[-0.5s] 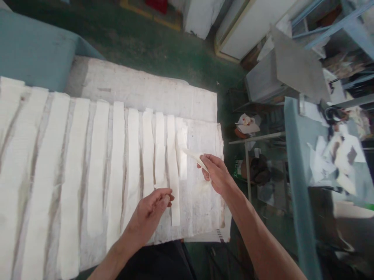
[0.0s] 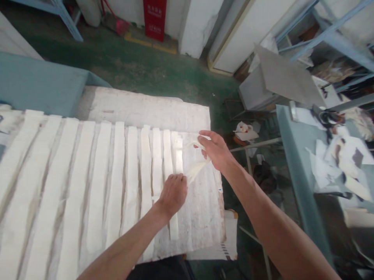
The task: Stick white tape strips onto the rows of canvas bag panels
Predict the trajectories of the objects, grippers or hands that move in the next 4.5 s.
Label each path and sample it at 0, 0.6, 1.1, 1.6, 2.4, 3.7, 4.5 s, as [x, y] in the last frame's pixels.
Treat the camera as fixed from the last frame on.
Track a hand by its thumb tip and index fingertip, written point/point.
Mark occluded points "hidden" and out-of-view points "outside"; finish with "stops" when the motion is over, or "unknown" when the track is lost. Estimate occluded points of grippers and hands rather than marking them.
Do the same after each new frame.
bundle of white tape strips: [198, 149] [193, 114] [181, 116] hidden hidden hidden hidden
left hand: [186, 186]/[187, 183] [189, 191]/[187, 189] [162, 188]/[167, 195] unknown
right hand: [196, 137]/[199, 134] [200, 83]/[199, 81] [170, 72]/[176, 85] unknown

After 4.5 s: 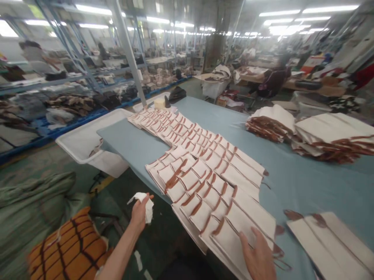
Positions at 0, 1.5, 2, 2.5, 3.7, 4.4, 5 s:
bundle of white tape strips: [144, 206] [115, 164] [98, 145] [89, 138] [130, 131] [127, 131] [116, 135]
short row of canvas bag panels: [210, 204] [168, 183] [140, 154] [129, 142] [127, 140] stops
left hand: [149, 193]/[151, 195] [119, 156]/[121, 157] [102, 136]/[104, 138] [91, 128]/[93, 131] [126, 118]/[141, 123] [127, 130]/[139, 127] [115, 134]/[127, 134]

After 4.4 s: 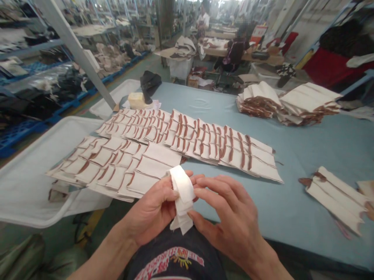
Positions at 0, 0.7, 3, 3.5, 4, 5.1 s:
bundle of white tape strips: [183, 194] [154, 205] hidden hidden hidden outside
single white tape strip: hidden [171, 194] [122, 89] [125, 121] [125, 126] [125, 126]
left hand: [183, 194]/[192, 174] [161, 210]/[173, 193] unknown
right hand: [192, 204]/[195, 194] [170, 192]/[167, 200] [113, 74]/[117, 78] [112, 125]/[116, 125] [100, 131]/[101, 129] [6, 175]/outside

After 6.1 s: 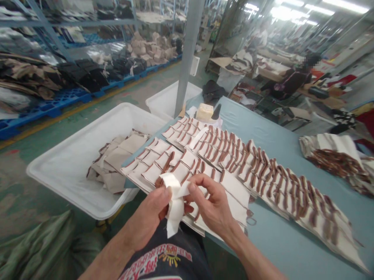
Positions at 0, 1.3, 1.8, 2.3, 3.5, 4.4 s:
bundle of white tape strips: [174, 202] hidden hidden [185, 183] [168, 202] [168, 198]
single white tape strip: [183, 190] [227, 116] [216, 132] [208, 143] stops
right hand: [188, 183]/[189, 192] [245, 98]/[242, 103] [224, 129]/[221, 132] [211, 148]/[210, 144] [176, 209]/[172, 209] [173, 194]/[175, 202]

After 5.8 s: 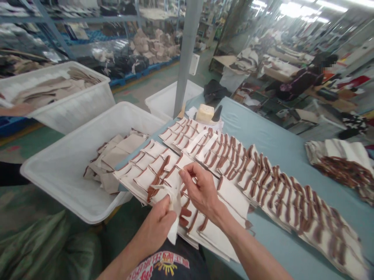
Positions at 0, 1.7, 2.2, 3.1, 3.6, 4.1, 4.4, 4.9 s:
bundle of white tape strips: [171, 206] hidden hidden [187, 200] [166, 215] [150, 223] [147, 232] [154, 225]
single white tape strip: [177, 180] [248, 122] [232, 137] [219, 153] stops
right hand: [183, 171]/[185, 179] [262, 103]/[259, 111] [239, 134]/[236, 138] [219, 177]/[218, 170] [187, 243]/[185, 232] [156, 245]/[151, 251] [148, 266]/[149, 258] [154, 253]/[156, 252]

